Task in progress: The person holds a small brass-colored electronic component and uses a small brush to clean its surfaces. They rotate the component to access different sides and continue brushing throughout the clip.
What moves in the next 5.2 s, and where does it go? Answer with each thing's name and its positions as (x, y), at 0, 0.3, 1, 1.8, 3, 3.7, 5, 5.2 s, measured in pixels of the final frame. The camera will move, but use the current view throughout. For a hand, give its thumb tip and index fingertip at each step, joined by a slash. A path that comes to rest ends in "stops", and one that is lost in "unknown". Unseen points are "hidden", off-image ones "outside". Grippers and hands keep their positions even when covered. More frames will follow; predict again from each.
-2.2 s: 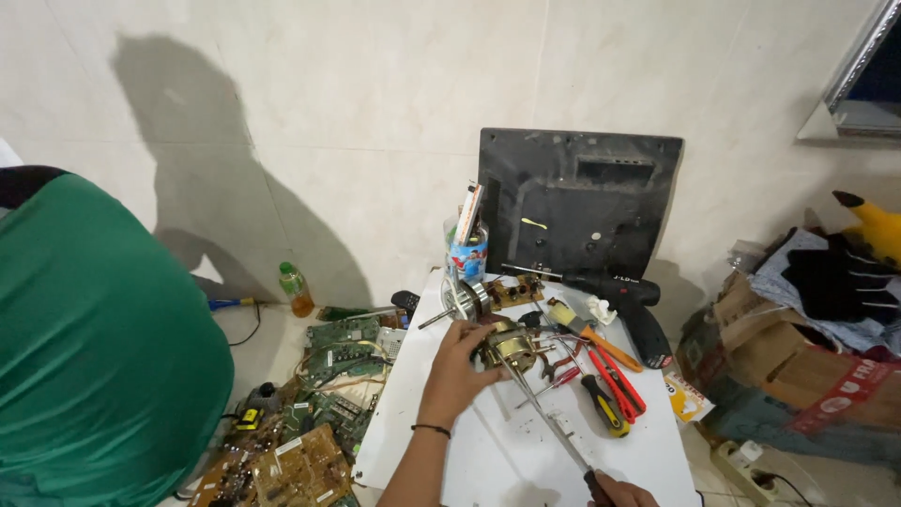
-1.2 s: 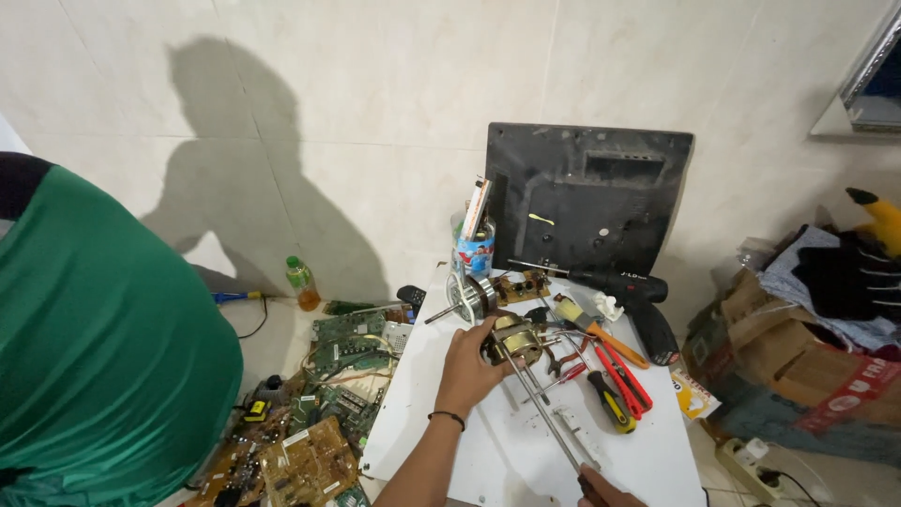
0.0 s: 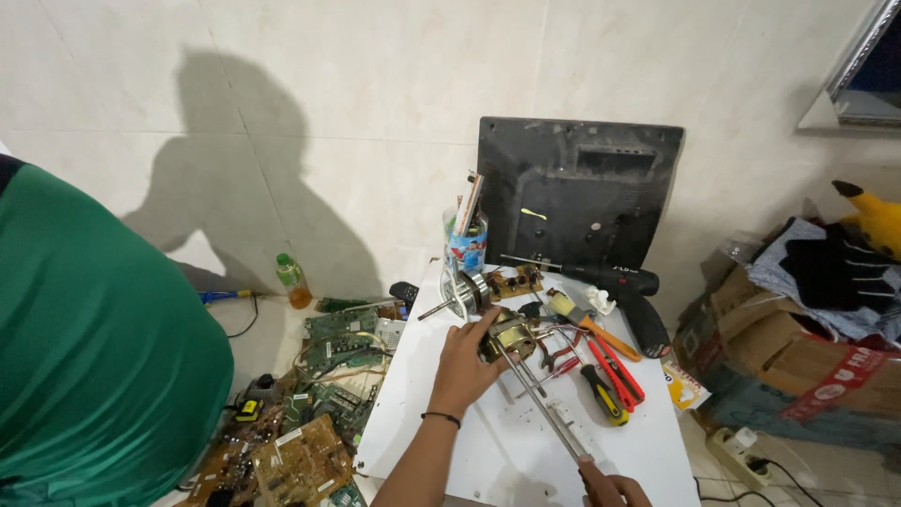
orange-handled paintbrush: (588, 324) (588, 324) (588, 324) (588, 324) (588, 324) (589, 317) (530, 300) (555, 297)
long black-handled screwdriver: (558, 427) (553, 426) (551, 426) (555, 427) (603, 414) (580, 391) stops
right hand: (570, 485)/(576, 474) (576, 453)/(574, 478) (573, 488)/(571, 469) (578, 497)/(573, 463) (621, 468)/(606, 418) (606, 343)/(608, 342) (531, 298)/(529, 290) (553, 298)/(554, 289)

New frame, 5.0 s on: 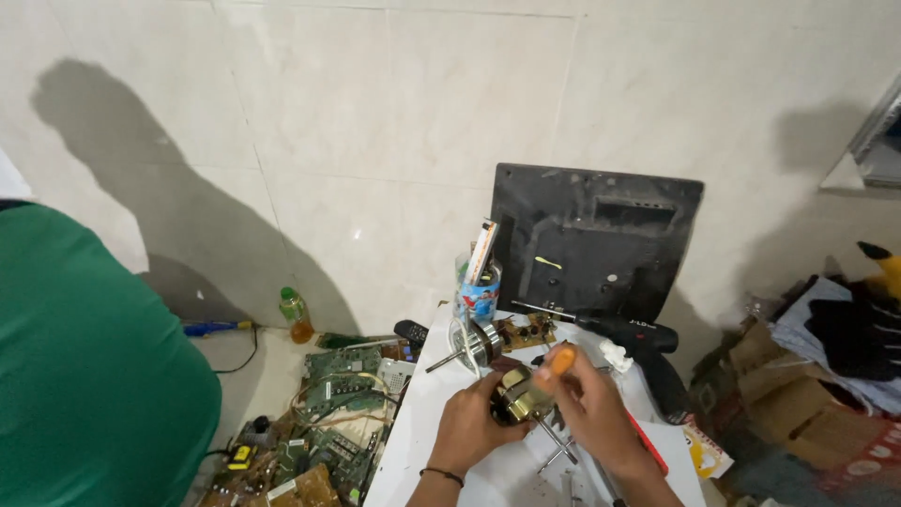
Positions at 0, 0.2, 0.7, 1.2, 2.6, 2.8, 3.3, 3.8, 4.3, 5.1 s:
brass-colored electric motor: (521, 396) (526, 395) (531, 398) (544, 391) (526, 400) (520, 402) (523, 396) (517, 403) stops
orange-handled paintbrush: (552, 370) (578, 366) (623, 369) (608, 371) (587, 372) (586, 372) (607, 366) (579, 375) (585, 375) (605, 362)
left hand: (534, 426)/(512, 373) (533, 426)/(509, 373) (541, 424)/(509, 371) (560, 408)/(550, 367) (486, 350)/(476, 358) (487, 355)/(476, 365) (480, 358)/(490, 371) (461, 356)/(481, 365) (451, 352)/(470, 363) (449, 354)/(468, 363)
right hand: (552, 367)/(549, 356) (575, 366)/(575, 355) (640, 356)/(643, 355) (616, 360)/(614, 355) (606, 363)/(608, 353) (604, 361)/(607, 354) (620, 356)/(623, 352) (597, 363)/(598, 355) (606, 360)/(607, 352) (616, 358)/(618, 352)

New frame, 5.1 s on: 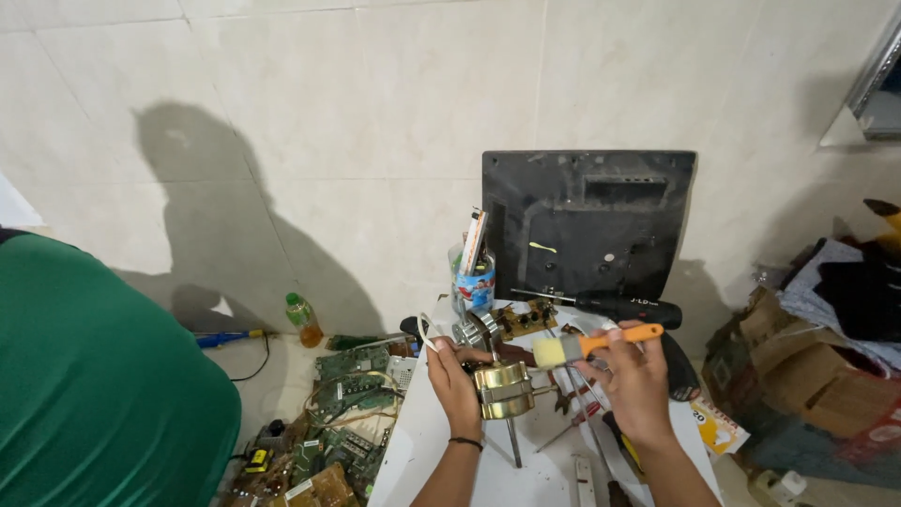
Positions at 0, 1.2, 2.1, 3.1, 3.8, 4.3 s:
brass-colored electric motor: (503, 390) (511, 402) (506, 355) stops
orange-handled paintbrush: (595, 342) (559, 398) (598, 373) (565, 341) (553, 313) (570, 315)
left hand: (439, 343)/(459, 351) (454, 337)/(481, 344) (529, 366)/(494, 334) (532, 362)/(486, 320) stops
right hand: (608, 338)/(610, 332) (520, 403)/(544, 408) (580, 349)/(562, 342) (553, 314)/(545, 328) (545, 318)/(539, 326) (558, 323)/(547, 322)

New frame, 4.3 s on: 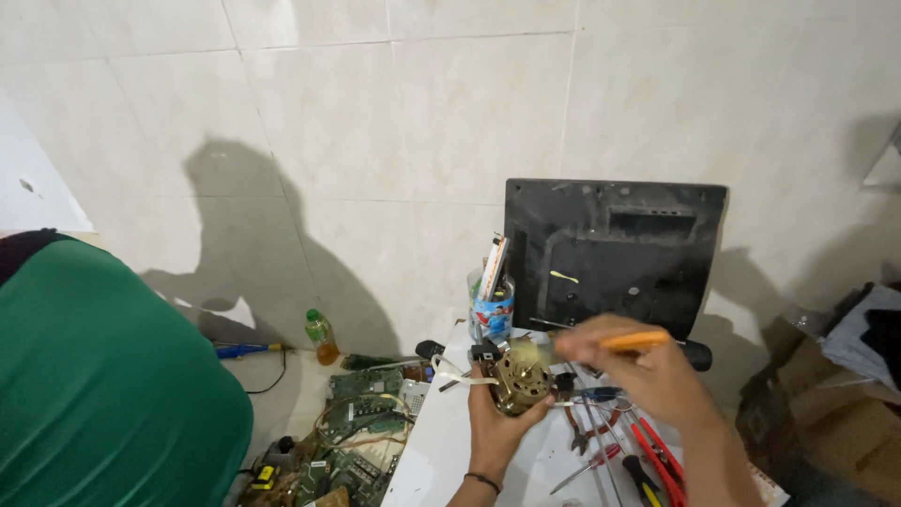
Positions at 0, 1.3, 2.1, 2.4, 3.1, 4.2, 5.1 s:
orange-handled paintbrush: (591, 346) (567, 360) (602, 333) (572, 361) (557, 367) (603, 321) (608, 322)
left hand: (556, 396)/(500, 350) (556, 404)/(492, 357) (562, 405)/(514, 360) (562, 405)/(516, 361) (560, 404)/(513, 361) (560, 407)/(506, 357) (565, 413)/(494, 350)
right hand: (578, 354)/(567, 352) (554, 373)/(547, 380) (580, 328)/(574, 336) (549, 377)/(549, 374) (545, 370)/(569, 389) (592, 324)/(581, 317) (594, 319)/(579, 317)

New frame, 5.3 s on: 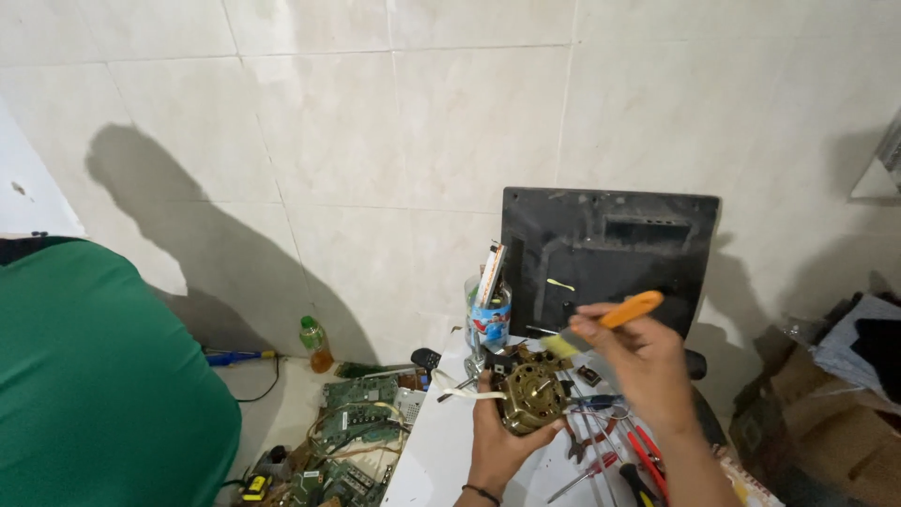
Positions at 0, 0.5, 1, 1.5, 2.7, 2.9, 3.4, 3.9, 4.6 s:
brass-colored electric motor: (532, 394) (510, 384) (505, 382) (492, 387) (522, 399) (525, 402) (523, 379) (519, 381) (535, 387)
orange-handled paintbrush: (602, 324) (570, 366) (566, 348) (575, 330) (567, 378) (564, 380) (573, 362) (589, 357) (595, 344)
left hand: (562, 418)/(505, 359) (541, 401)/(494, 362) (505, 386)/(469, 378) (473, 382)/(467, 376) (542, 414)/(497, 361) (549, 422)/(488, 358) (544, 402)/(497, 348) (539, 404)/(502, 355) (540, 414)/(512, 358)
right hand: (578, 330)/(571, 322) (568, 346)/(557, 350) (569, 332)/(562, 330) (559, 338)/(554, 332) (535, 385)/(535, 363) (536, 389)/(525, 372) (535, 394)/(525, 349) (578, 338)/(556, 355) (560, 344)/(561, 347)

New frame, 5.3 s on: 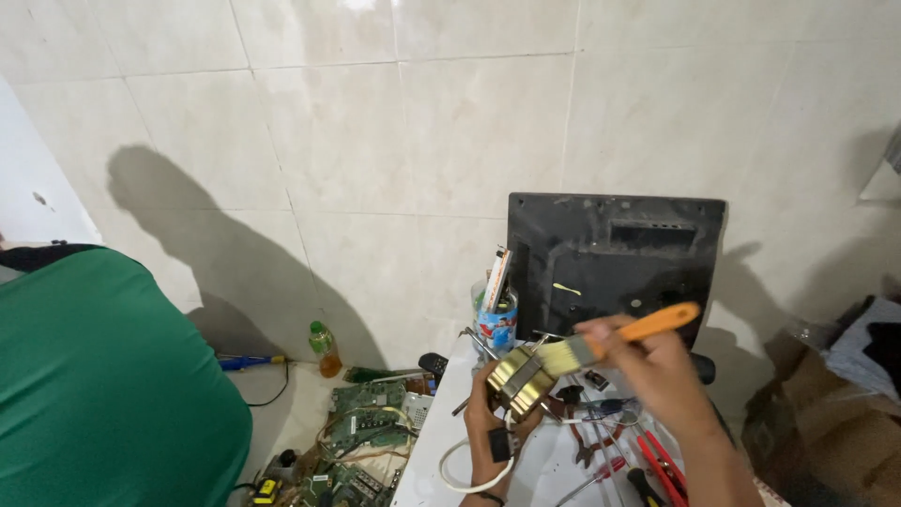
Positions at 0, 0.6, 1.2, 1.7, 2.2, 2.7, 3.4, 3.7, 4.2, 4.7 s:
brass-colored electric motor: (521, 382) (511, 386) (507, 389) (506, 399) (517, 403) (508, 406) (506, 411) (510, 404) (530, 387) (536, 391)
orange-handled paintbrush: (617, 337) (644, 328) (632, 334) (636, 332) (596, 352) (586, 367) (582, 379) (590, 366) (592, 355) (571, 365)
left hand: (539, 404)/(501, 360) (545, 404)/(487, 368) (525, 405)/(483, 370) (519, 409)/(493, 372) (537, 422)/(500, 380) (515, 491)/(506, 436) (497, 435)/(523, 406) (519, 424)/(499, 379) (555, 414)/(513, 370) (544, 414)/(517, 367)
right hand: (597, 332)/(578, 336) (636, 304)/(612, 321) (621, 308)/(599, 329) (613, 317)/(600, 343) (560, 361)/(557, 365) (554, 368)/(559, 381) (542, 383)/(568, 402) (558, 369)/(582, 389) (579, 348)/(557, 358) (560, 363)/(559, 378)

